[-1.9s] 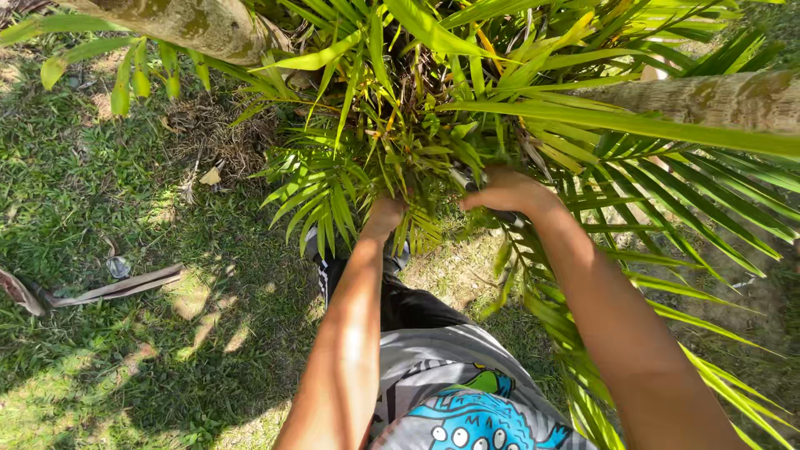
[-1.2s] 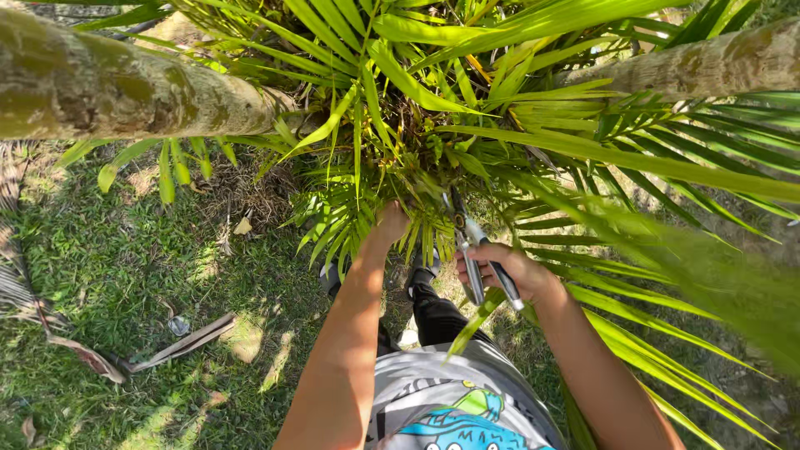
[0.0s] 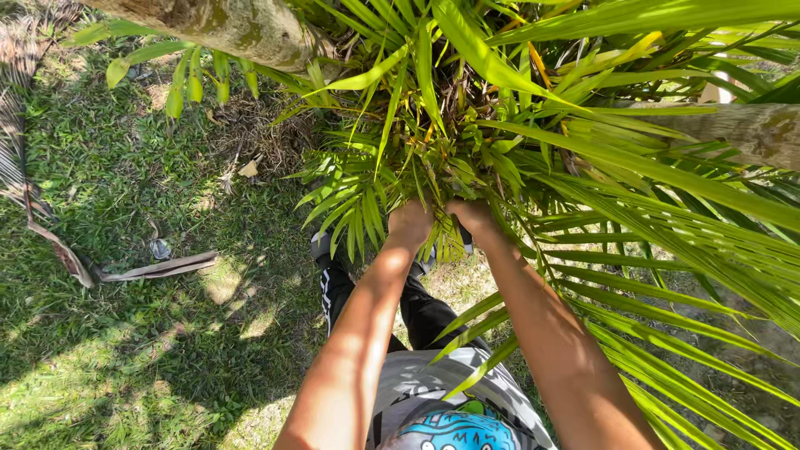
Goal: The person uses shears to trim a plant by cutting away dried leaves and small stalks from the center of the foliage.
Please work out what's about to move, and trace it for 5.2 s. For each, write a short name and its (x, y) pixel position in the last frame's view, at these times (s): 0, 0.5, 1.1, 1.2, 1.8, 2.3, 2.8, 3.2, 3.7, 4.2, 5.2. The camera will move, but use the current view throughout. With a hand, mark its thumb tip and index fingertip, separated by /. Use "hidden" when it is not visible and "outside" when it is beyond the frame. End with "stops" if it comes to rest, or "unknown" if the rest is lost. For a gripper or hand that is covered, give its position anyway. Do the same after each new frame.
pruning shears: (462, 233) (460, 219) (462, 228) (452, 228) (294, 151) (388, 62) (365, 30) (349, 19) (346, 32) (352, 147) (545, 175)
small dry twig: hidden hidden (287, 196) (199, 186) hidden hidden hidden hidden hidden hidden hidden
left hand: (428, 205)/(420, 206) (424, 208)/(423, 199) (282, 216)/(286, 211) (207, 213)/(206, 207) (71, 10)/(79, 1) outside outside outside outside outside (565, 29)/outside
right hand: (449, 208)/(452, 214) (443, 199)/(448, 197) (446, 225)/(439, 230) (434, 228)/(435, 243) (263, 160)/(280, 164) (398, 10)/(401, 16) outside/(346, 23) outside/(338, 5) (321, 20)/(327, 43) (353, 106)/(354, 124) (502, 181)/(534, 156)

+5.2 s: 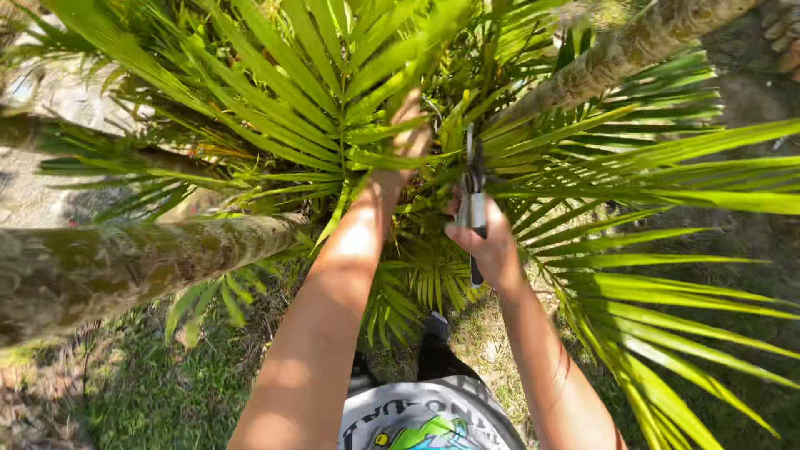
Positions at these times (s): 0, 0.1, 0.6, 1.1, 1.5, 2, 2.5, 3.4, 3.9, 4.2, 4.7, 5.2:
pruning shears: (474, 200) (468, 193) (387, 141) (442, 143) (450, 146) (447, 146) (363, 144) (379, 159) (405, 173) (414, 173) (437, 129) (423, 68)
long dried brown leaf: hidden hidden hidden hidden hidden (359, 146) (269, 128) (269, 145) (289, 238) (303, 298) outside hidden
green palm frond: (344, 112) (297, 103) (272, 43) (272, 43) (272, 43) (272, 43) (272, 43) (272, 43) (272, 43) (272, 43) (272, 43) (423, 161)
left hand: (427, 118)/(415, 86) (373, 107)/(356, 74) (309, 141)/(302, 124) (362, 58)/(359, 48) (371, 135)/(363, 130) (339, 120)/(346, 125) (280, 150)/(289, 145) (292, 160)/(303, 160) (339, 199)/(335, 179) (267, 345)/(264, 336) (256, 371)/(244, 362) (408, 173)/(353, 145)
right hand: (454, 220)/(460, 195) (453, 226)/(452, 188) (368, 158)/(375, 155) (430, 151)/(429, 157) (438, 155)/(438, 155) (436, 152)/(436, 153) (358, 155)/(371, 163) (352, 155)/(373, 166) (394, 169)/(394, 177) (404, 167)/(398, 175) (423, 139)/(433, 107) (365, 162)/(391, 35)

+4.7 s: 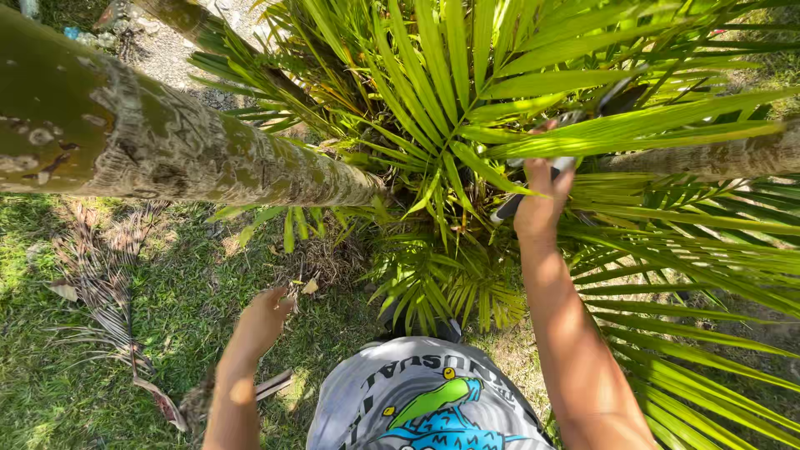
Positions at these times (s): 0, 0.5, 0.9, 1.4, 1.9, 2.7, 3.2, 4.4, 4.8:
pruning shears: (556, 150) (644, 94) (296, 48) (287, 31) (164, 79) (484, 146) (475, 164) (476, 183) (470, 192)
green palm frond: (460, 122) (540, 176) (452, 149) (525, 270) (546, 257) (453, 245) stops
left hand: (290, 300)/(282, 287) (506, 181)/(463, 134) (391, 166)/(437, 148) (490, 252)/(494, 233) (481, 259)/(486, 244) (459, 153)/(463, 144) (444, 167)/(446, 164) (440, 163)/(439, 167) (449, 177)/(449, 176)
right hand: (539, 155)/(562, 127) (539, 162)/(613, 48) (266, 119)/(346, 9) (246, 78)/outside (204, 102)/(246, 48) (474, 141)/(474, 147) (468, 161)/(465, 178) (461, 158)/(462, 169) (452, 165)/(460, 184)

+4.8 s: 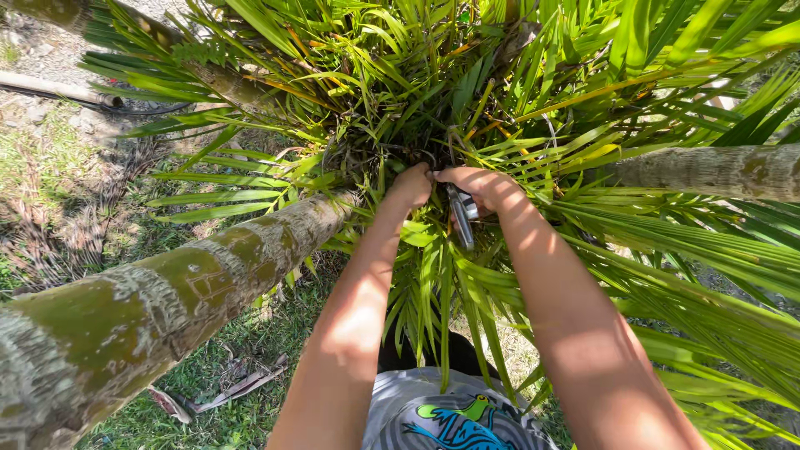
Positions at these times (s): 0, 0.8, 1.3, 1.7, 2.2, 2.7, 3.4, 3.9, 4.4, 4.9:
pruning shears: (459, 206) (461, 207) (462, 205) (433, 174) (410, 183) (425, 190) (419, 198) (417, 204) (418, 228) (422, 233)
short dark dried stalk: hidden (423, 179) (343, 254) (164, 358) hidden hidden hidden hidden hidden hidden
left hand: (433, 177)/(433, 174) (424, 176)/(426, 182) (328, 270)/(325, 259) (227, 344)/(195, 316) (382, 163)/(372, 150) (351, 150)/(344, 130) (361, 161)/(363, 164) (394, 195)/(395, 211) (379, 232)/(383, 230) (380, 287)/(389, 268)
right hand: (437, 176)/(446, 195) (440, 170)/(450, 193) (450, 168)/(458, 191) (421, 168)/(417, 175) (394, 177)/(401, 189) (415, 178)/(418, 198) (406, 193)/(410, 206) (417, 200)/(406, 209) (393, 215)/(411, 231) (400, 220)/(417, 238)

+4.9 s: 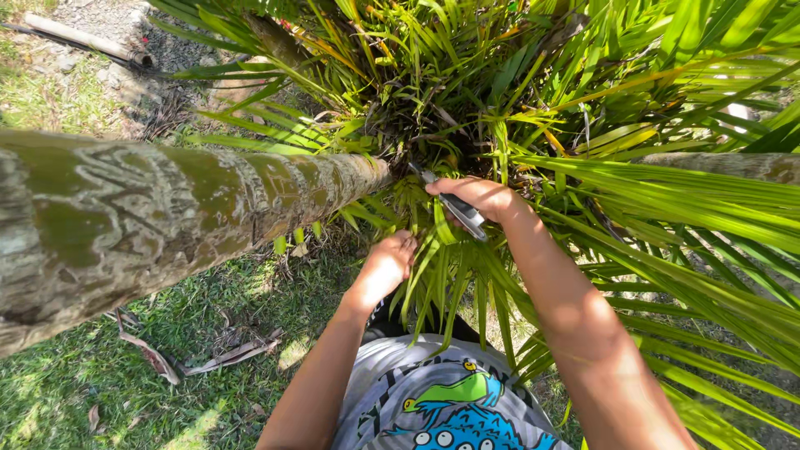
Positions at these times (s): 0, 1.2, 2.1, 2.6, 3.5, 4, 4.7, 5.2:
pruning shears: (452, 202) (485, 224) (494, 231) (503, 252) (506, 236) (501, 248) (456, 174) (494, 226)
dried brown palm sheath: hidden hidden hidden hidden (501, 93) (412, 142) (414, 151) (419, 134)
left hand: (404, 250)/(414, 234) (435, 145)/(432, 148) (468, 131)/(471, 120) (475, 162)/(475, 162) (542, 146)/(546, 137) (419, 205)/(421, 202) (439, 211)/(450, 205) (454, 163)/(444, 167)
right hand: (433, 186)/(446, 207) (481, 204)/(477, 225) (507, 200)/(480, 229) (511, 227)/(486, 248) (539, 214)/(498, 227) (525, 225)/(485, 245) (453, 152)/(444, 171) (487, 207)/(485, 223)

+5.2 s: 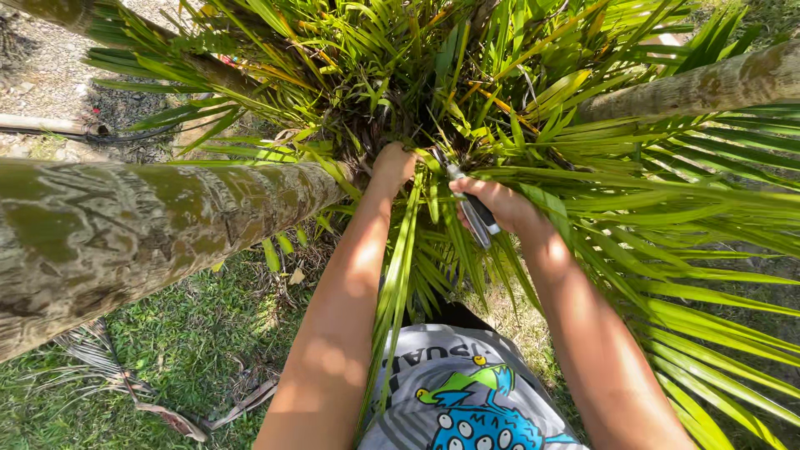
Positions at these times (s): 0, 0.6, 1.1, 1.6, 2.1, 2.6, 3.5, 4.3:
pruning shears: (468, 200) (466, 204) (468, 204) (464, 213) (472, 215) (471, 214) (478, 208) (471, 207)
left hand: (418, 154)/(410, 160) (418, 158)/(421, 160) (421, 171)/(417, 170) (453, 175)/(436, 169) (451, 176)/(423, 187) (444, 156)/(441, 175) (426, 175)/(423, 185) (406, 175)/(408, 179)

